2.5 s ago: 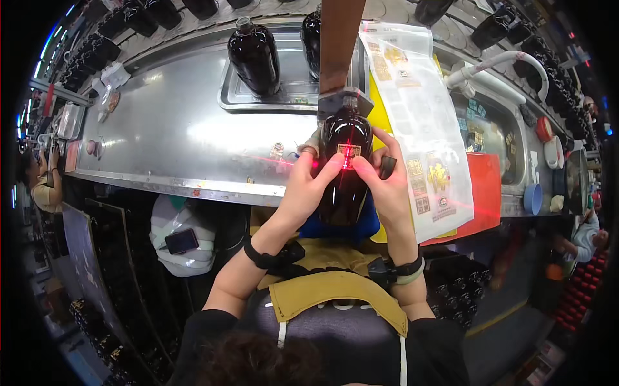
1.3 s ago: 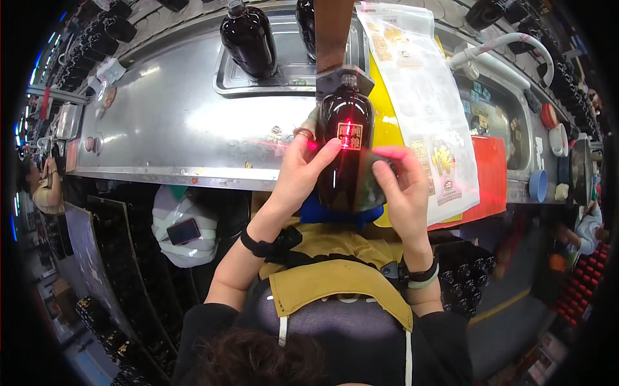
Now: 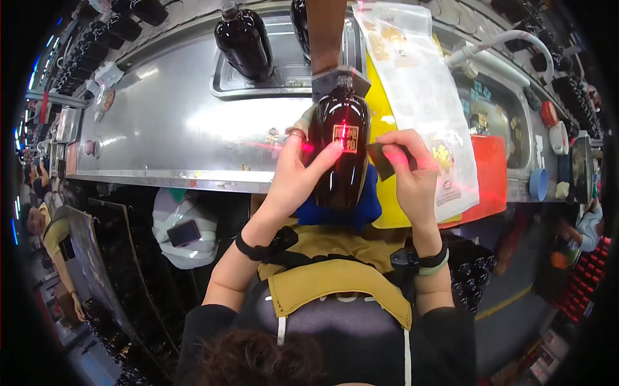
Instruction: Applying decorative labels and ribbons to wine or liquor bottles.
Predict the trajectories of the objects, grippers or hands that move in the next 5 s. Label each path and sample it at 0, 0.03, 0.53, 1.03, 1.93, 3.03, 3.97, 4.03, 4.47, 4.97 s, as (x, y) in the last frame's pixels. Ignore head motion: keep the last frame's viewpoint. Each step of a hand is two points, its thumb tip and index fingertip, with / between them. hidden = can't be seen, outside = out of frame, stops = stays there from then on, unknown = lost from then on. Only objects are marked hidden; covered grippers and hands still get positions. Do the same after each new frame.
dark glass bottle with square gold label: (341, 148) (342, 149) (340, 146) (338, 147) (341, 145) (342, 141) (437, 233) (447, 254) (421, 299) (401, 265)
dark green squeegee card: (385, 159) (386, 155) hidden hidden (339, 202) (338, 160) (486, 246) (484, 278) hidden hidden
left hand: (339, 145)/(323, 108) (341, 147)/(323, 107) (344, 149)/(317, 107) (266, 144)/(280, 117) (326, 117)/(326, 91) (278, 131)/(311, 129) (392, 260)/(419, 183) (400, 278)/(445, 197) (413, 211)/(440, 170) (384, 194)/(402, 157)
right hand: (381, 151)/(378, 142) (387, 144)/(381, 138) (372, 116)/(358, 100) (350, 144)/(339, 140) (364, 197)/(345, 198) (357, 170)/(348, 171) (463, 244)/(477, 226) (463, 272)/(474, 259) (429, 302)/(428, 304) (400, 276)/(401, 277)

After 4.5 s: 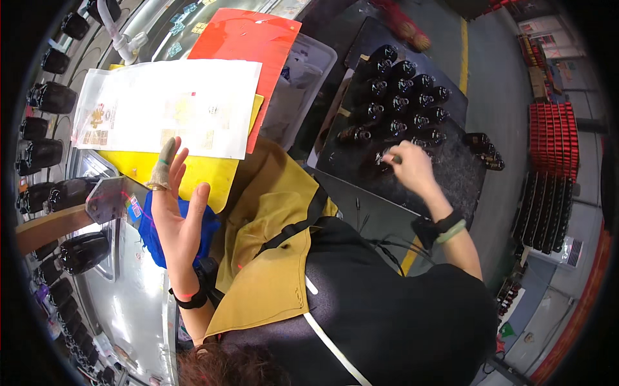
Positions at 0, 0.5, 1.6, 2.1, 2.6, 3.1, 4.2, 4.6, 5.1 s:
dark glass bottle with square gold label: (377, 164) (340, 161) hidden hidden hidden hidden hidden hidden hidden
dark glass bottle: (84, 253) (84, 253) (131, 267) (153, 221) (139, 218) (138, 218) (144, 223) (141, 226) (149, 215)
dark green squeegee card: hidden hidden hidden hidden hidden hidden (96, 180) (124, 193) (123, 176)
gold calligraphy decal label: (97, 121) (97, 121) (97, 121) (97, 121) (105, 115) (151, 92) (88, 257) (122, 248) (129, 235)
left hand: (200, 185)/(170, 142) (188, 200)/(162, 171) (121, 287)/(120, 246) (132, 228)/(143, 213) (175, 218)/(142, 212) (176, 218)/(132, 218) (183, 230)/(142, 226) (155, 248)/(130, 232) (177, 229)/(137, 226)
right hand: (385, 156)/(390, 156) (353, 166)/(356, 165) (154, 257)/(115, 238) (144, 219)/(125, 181) (138, 105)/(126, 107) (154, 76)/(164, 53) (104, 202)/(90, 199) (128, 220)/(119, 209) (119, 208)/(118, 192)

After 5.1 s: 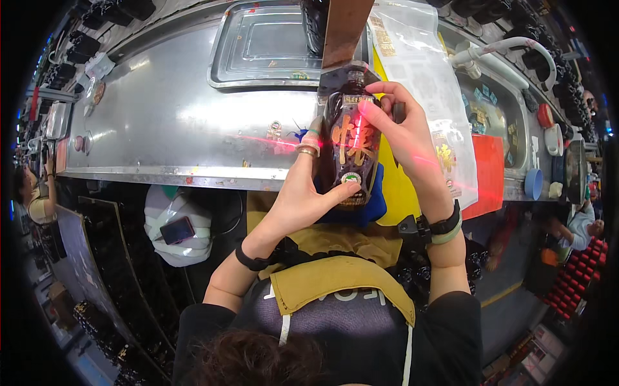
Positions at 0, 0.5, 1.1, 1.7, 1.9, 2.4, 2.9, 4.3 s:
dark green squeegee card: (398, 112) (396, 110) (397, 112) (400, 119) (399, 126) (400, 120) (399, 121) (355, 112)
left hand: (352, 186)/(321, 121) (358, 178)/(322, 119) (357, 180)/(321, 121) (355, 177)/(325, 117) (348, 157)/(326, 111) stops
right hand: (358, 107)/(364, 94) (353, 106)/(364, 94) (353, 107)/(363, 94) (369, 96)/(367, 89) (372, 102)/(370, 94) (361, 115)/(367, 99) (363, 115)/(366, 99) (377, 133)/(360, 110)

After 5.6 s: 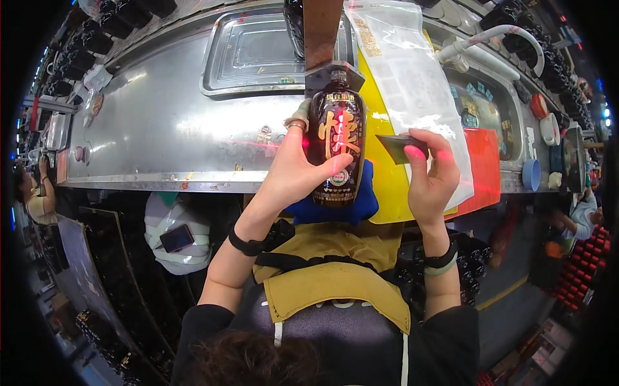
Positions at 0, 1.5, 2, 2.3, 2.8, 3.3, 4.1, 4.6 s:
dark green squeegee card: (399, 148) (383, 151) (382, 156) (381, 153) (392, 148) (394, 153) (379, 165) (378, 165)
left hand: (350, 158)/(322, 106) (332, 140)/(318, 106) (344, 168)/(318, 119) (345, 168)/(323, 133) (351, 175)/(324, 130) (356, 176)/(324, 129) (332, 180)/(310, 128) (338, 175)/(311, 131)
right hand: (407, 146)/(411, 133) (350, 151)/(361, 120) (347, 171)/(364, 120) (344, 176)/(362, 117) (360, 166)/(369, 118) (381, 145)/(386, 115) (345, 191)/(360, 133) (345, 189)/(359, 132)

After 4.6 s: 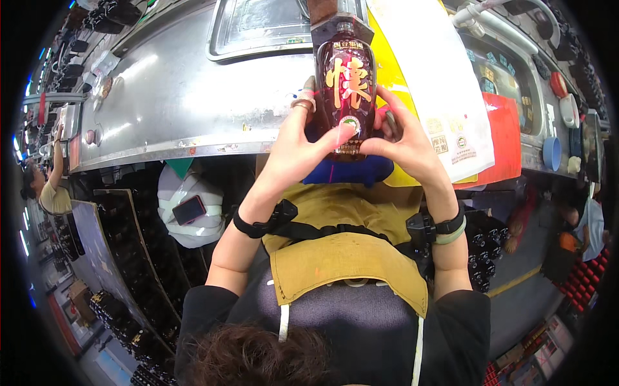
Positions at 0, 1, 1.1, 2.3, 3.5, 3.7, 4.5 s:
dark green squeegee card: (393, 124) (416, 100) (415, 100) (369, 137) (386, 135) (393, 128) (395, 127)
left hand: (349, 130)/(321, 89) (364, 127)/(331, 90) (364, 128)/(332, 90) (290, 103)/(305, 83) (345, 188)/(317, 139) (342, 185)/(317, 137) (326, 130)/(311, 89)
right hand: (358, 146)/(372, 90) (379, 104)/(395, 69) (375, 104)/(393, 70) (369, 170)/(357, 162) (383, 132)/(395, 117) (391, 127)/(405, 109) (399, 121)/(419, 102)

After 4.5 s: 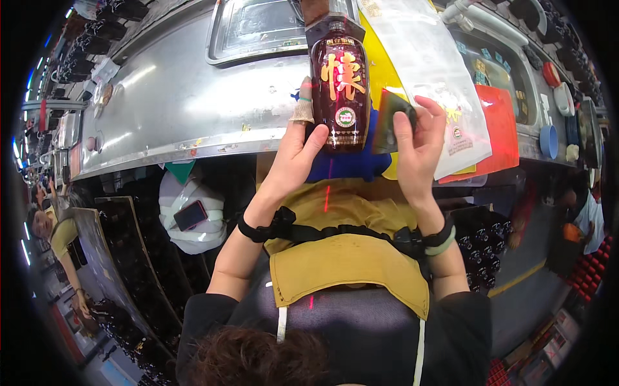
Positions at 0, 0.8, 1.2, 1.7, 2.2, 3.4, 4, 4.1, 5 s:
dark green squeegee card: (392, 122) (380, 87) (401, 63) (383, 54) (377, 48) (382, 55) (384, 56) (383, 56) (370, 92)
gold calligraphy decal label: (343, 78) (344, 86) (345, 92) (345, 87) (347, 92) stops
left hand: (324, 127)/(309, 89) (325, 70)/(316, 55) (327, 55)/(331, 52) (333, 46)/(338, 48) (356, 67)/(342, 53) (338, 51)/(338, 50) (338, 53)/(338, 53) (337, 53)/(337, 54) (330, 56)/(334, 52)
right hand: (394, 116)/(414, 97) (378, 76)/(381, 61) (389, 49)/(385, 40) (359, 46)/(356, 43) (341, 56)/(351, 48) (352, 55)/(356, 50) (349, 60)/(354, 50) (349, 59)/(354, 50) (369, 79)/(370, 68)

